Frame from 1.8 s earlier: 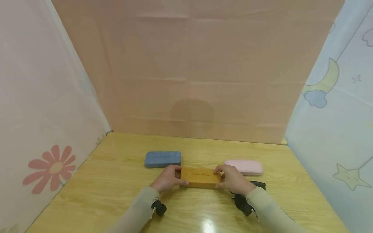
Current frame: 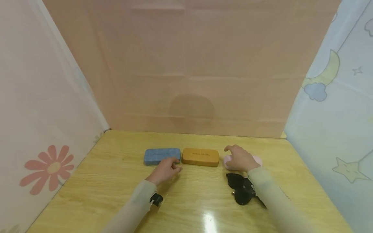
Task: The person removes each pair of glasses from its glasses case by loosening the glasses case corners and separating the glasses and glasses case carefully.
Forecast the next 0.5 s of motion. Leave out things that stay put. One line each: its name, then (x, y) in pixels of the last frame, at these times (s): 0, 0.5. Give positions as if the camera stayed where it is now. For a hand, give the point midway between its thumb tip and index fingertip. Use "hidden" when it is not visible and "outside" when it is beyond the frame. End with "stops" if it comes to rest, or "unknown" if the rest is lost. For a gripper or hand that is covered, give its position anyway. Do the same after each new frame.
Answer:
left hand: (183, 168) (181, 178)
right hand: (230, 158) (253, 164)

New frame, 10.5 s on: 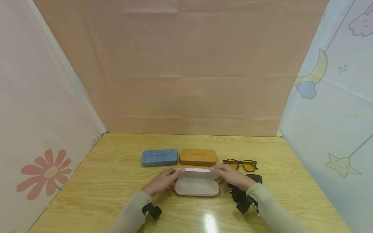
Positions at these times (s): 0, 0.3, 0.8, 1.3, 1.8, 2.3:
right hand: (213, 173) (213, 174) (213, 177) (212, 179) (211, 181) (211, 182)

